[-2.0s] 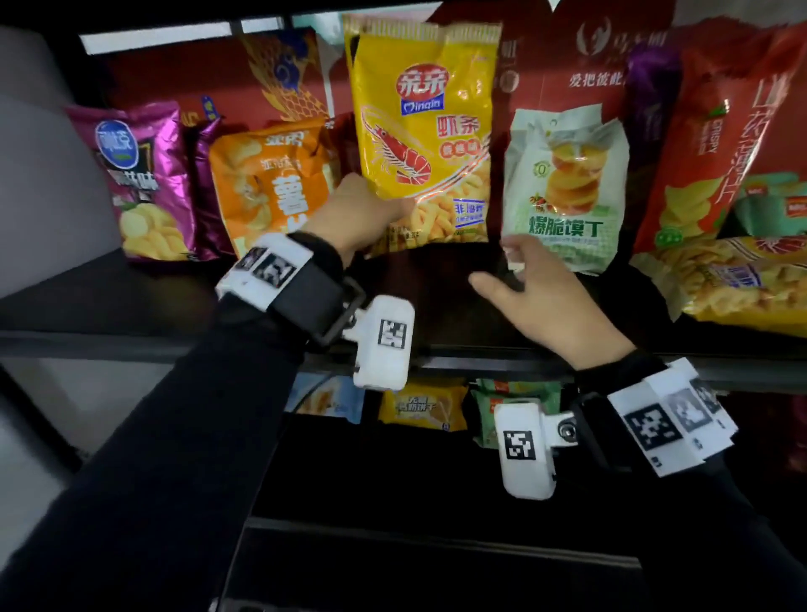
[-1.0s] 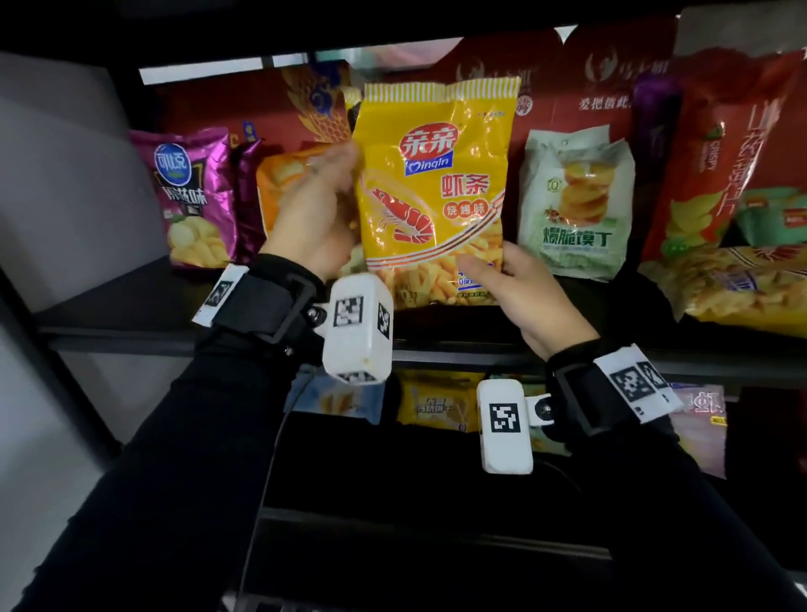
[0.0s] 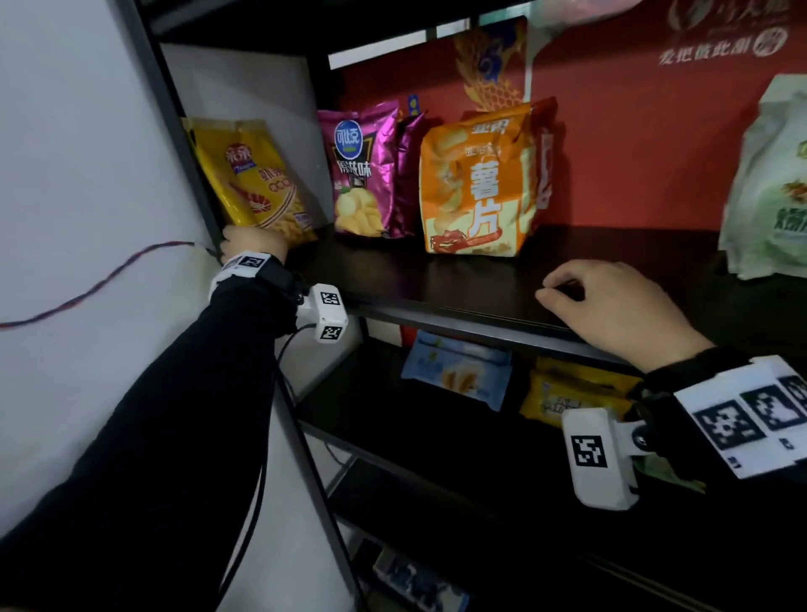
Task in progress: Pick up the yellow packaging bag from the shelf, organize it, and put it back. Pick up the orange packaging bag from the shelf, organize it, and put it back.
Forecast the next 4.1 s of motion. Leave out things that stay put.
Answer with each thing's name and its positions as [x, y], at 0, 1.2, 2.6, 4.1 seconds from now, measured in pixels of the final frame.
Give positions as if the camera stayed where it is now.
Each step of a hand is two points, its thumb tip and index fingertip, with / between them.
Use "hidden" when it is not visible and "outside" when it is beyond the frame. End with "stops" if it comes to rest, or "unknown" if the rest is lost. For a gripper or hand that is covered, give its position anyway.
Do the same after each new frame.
yellow shrimp snack bag: hidden outside [643, 144] [511, 137]
orange chip bag: [479, 183] [479, 183] [479, 183] [439, 180]
left hand: [242, 235]/[229, 233] outside [645, 189]/[561, 163] [452, 228]/[448, 220]
right hand: [535, 285]/[541, 282] outside [727, 299]/[724, 289] [474, 257]/[525, 225]

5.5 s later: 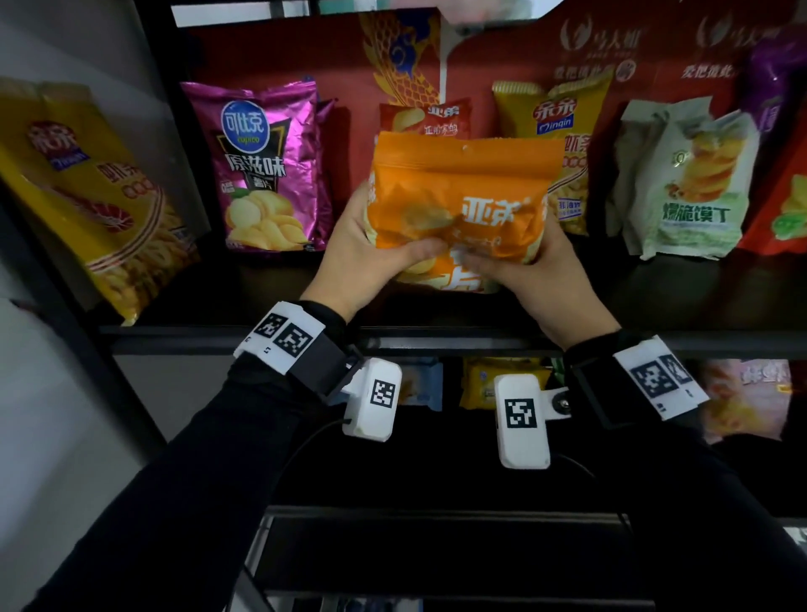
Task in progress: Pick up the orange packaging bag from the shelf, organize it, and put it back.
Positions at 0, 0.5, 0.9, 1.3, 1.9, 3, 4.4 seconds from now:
orange chip bag: [460, 208] [457, 207] [448, 198] [447, 173] [453, 192] [446, 211] [453, 164]
left hand: [433, 250]/[404, 187] [427, 222]/[402, 150] [403, 177]/[397, 148] [383, 169]/[419, 182] [440, 245]/[423, 189] [413, 128]/[413, 117] [446, 188]/[442, 170]
right hand: [459, 254]/[491, 194] [458, 238]/[482, 167] [474, 190]/[496, 152] [507, 216]/[506, 182] [462, 191]/[471, 166] [483, 139]/[495, 114] [463, 198]/[507, 156]

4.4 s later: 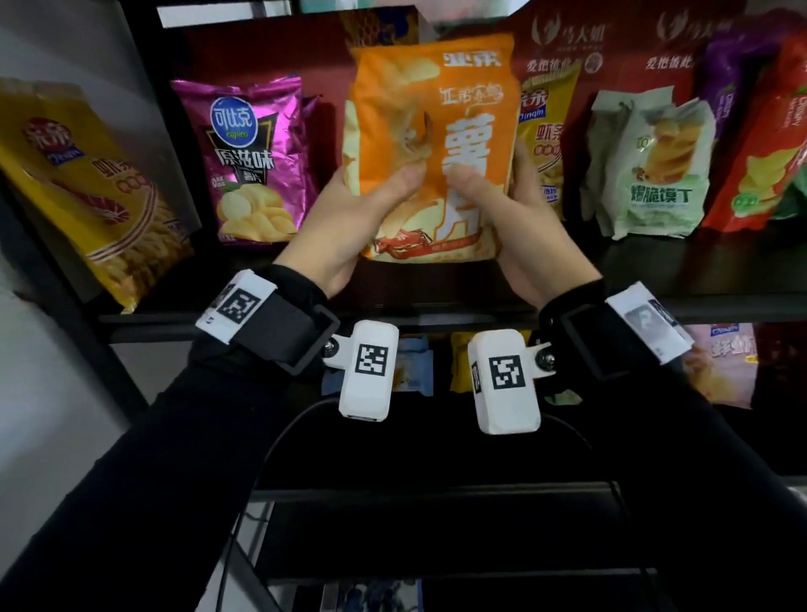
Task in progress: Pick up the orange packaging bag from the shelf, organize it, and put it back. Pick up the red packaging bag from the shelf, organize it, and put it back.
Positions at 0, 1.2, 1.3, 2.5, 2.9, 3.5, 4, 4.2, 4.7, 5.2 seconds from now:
orange chip bag: [431, 151] [639, 193] [655, 200] stops
red chip bag: [393, 105] [393, 105] [393, 105] [419, 158] [405, 186] [417, 186] [427, 173] [421, 177] [430, 174] [433, 166]
left hand: [424, 171]/[421, 156] [453, 265]/[437, 262] [451, 268]/[439, 265] [400, 184]/[391, 166] [412, 220]/[373, 195] [410, 231]/[390, 203] [420, 182]/[390, 160] [410, 145]/[379, 133] [410, 132]/[391, 124] [386, 96]/[400, 114]
right hand: [441, 181]/[481, 143] [607, 203]/[619, 172] [549, 200]/[540, 190] [447, 199]/[456, 197] [428, 214]/[428, 201] [432, 214]/[440, 186] [435, 167]/[457, 144] [422, 176]/[453, 144] [446, 125]/[454, 115] [456, 109]/[454, 92]

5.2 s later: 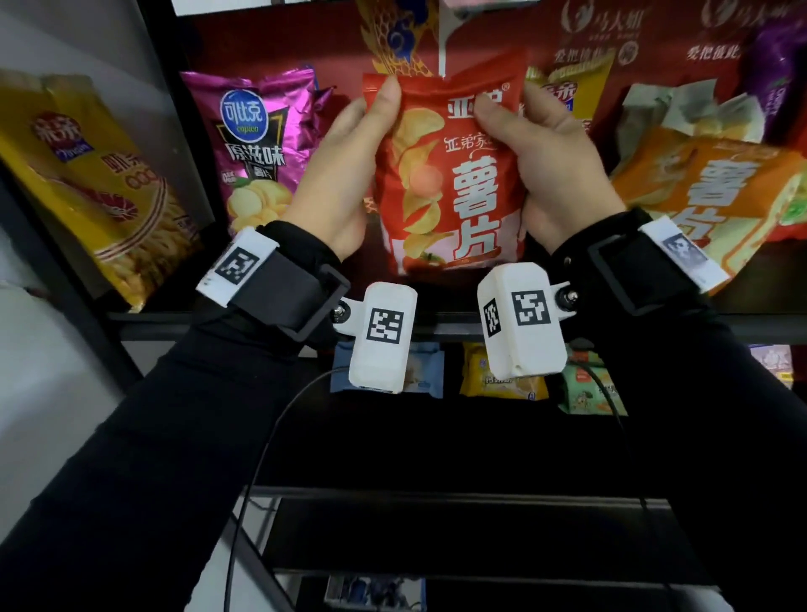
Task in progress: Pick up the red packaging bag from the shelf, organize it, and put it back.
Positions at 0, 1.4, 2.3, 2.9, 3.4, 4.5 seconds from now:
red chip bag: [448, 170] [444, 155] [435, 196] [409, 180] [419, 162] [434, 122]
left hand: [400, 93]/[415, 111] [432, 194]/[420, 165] [402, 112]/[388, 106] [361, 121]/[392, 140] [419, 165]/[401, 145] [443, 143]/[422, 150]
right hand: [475, 108]/[474, 88] [447, 156]/[457, 154] [460, 124]/[484, 107] [420, 183]/[472, 136] [435, 179]/[469, 145] [512, 265]/[508, 252]

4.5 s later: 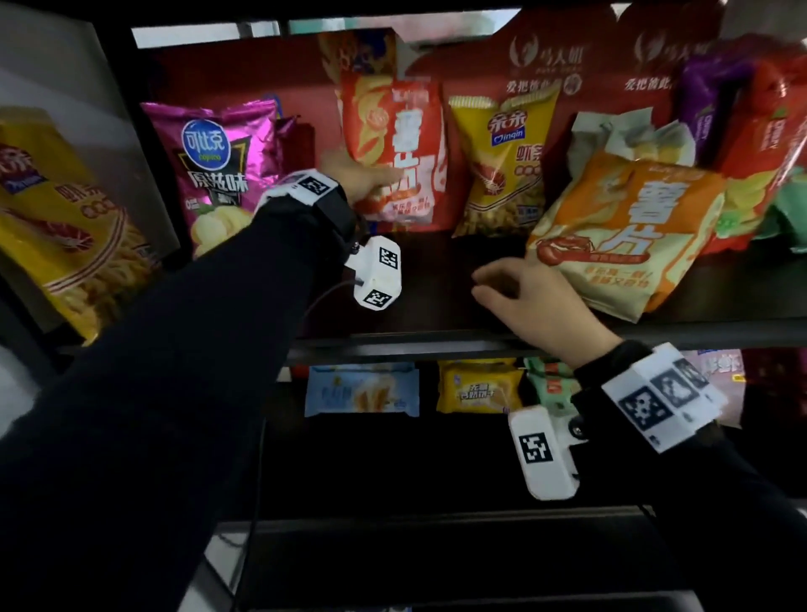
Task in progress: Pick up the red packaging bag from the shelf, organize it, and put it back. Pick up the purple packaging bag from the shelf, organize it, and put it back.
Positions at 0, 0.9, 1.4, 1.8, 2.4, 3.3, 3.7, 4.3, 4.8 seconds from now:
orange chip bag: [627, 233] [627, 233] [650, 240] [480, 103] [406, 200] [414, 201] [400, 198] stops
red chip bag: [395, 149] [400, 181] [393, 123] stops
purple chip bag: [217, 170] [217, 170] [217, 170] [217, 170] [217, 170] [217, 170] [217, 170] [214, 184] [232, 182]
left hand: [403, 168]/[384, 175] [438, 154]/[391, 121] [614, 232]/[563, 247] [461, 114]/[439, 100] [405, 217]/[399, 216] [411, 219]/[379, 226] [253, 269]/[258, 266] [247, 232]/[220, 238] [235, 216]/[208, 228]
right hand: [473, 283]/[469, 271] [488, 299]/[478, 298] [509, 311]/[515, 324] [501, 285]/[498, 300] [484, 274]/[483, 283] [485, 277]/[484, 294] [447, 280]/[444, 289] [317, 295]/[315, 299] [315, 287]/[317, 296]

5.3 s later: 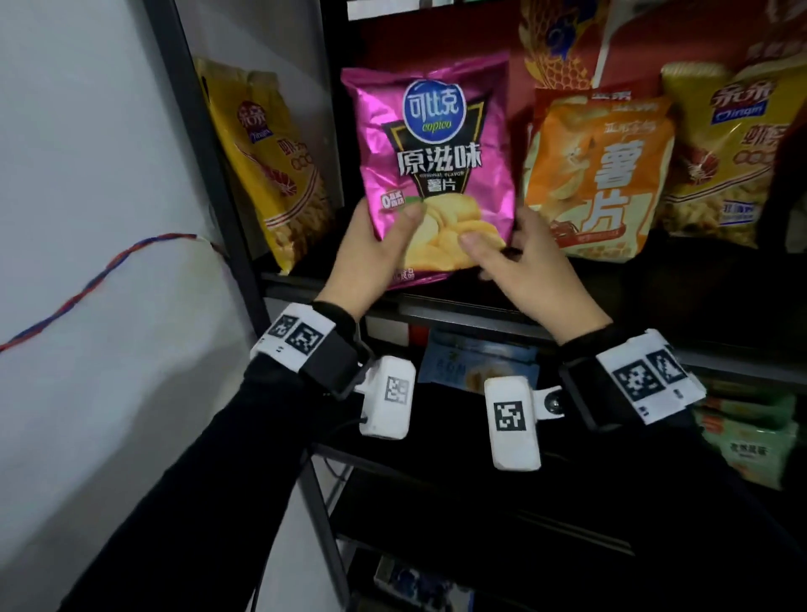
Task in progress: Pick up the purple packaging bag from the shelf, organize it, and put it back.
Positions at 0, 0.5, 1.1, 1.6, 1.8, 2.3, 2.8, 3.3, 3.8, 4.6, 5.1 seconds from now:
purple chip bag: [435, 170] [465, 196] [475, 191] [386, 171] [416, 169] [405, 140] [478, 127] [419, 152] [301, 139] [287, 127] [287, 127]
purple chip bag: [457, 121] [457, 121] [457, 121] [457, 121] [457, 121] [457, 121] [457, 121] [457, 121] [457, 121] [442, 134] [455, 160]
left hand: [415, 205]/[403, 192] [456, 232]/[440, 206] [450, 196]/[438, 169] [360, 174]/[437, 176] [352, 168]/[347, 162] [321, 62]/[345, 62] [388, 107]/[364, 117] [444, 189]/[442, 158] [327, 190]/[250, 116] [452, 150]/[429, 157] [463, 188]/[447, 213]
right hand: [459, 231]/[480, 212] [473, 239]/[472, 231] [486, 244]/[491, 229] [410, 204]/[405, 153] [472, 190]/[446, 145] [485, 195]/[508, 145] [567, 162]/[561, 157] [474, 208]/[469, 210] [488, 262]/[490, 259] [530, 265]/[524, 268] [532, 259]/[526, 266]

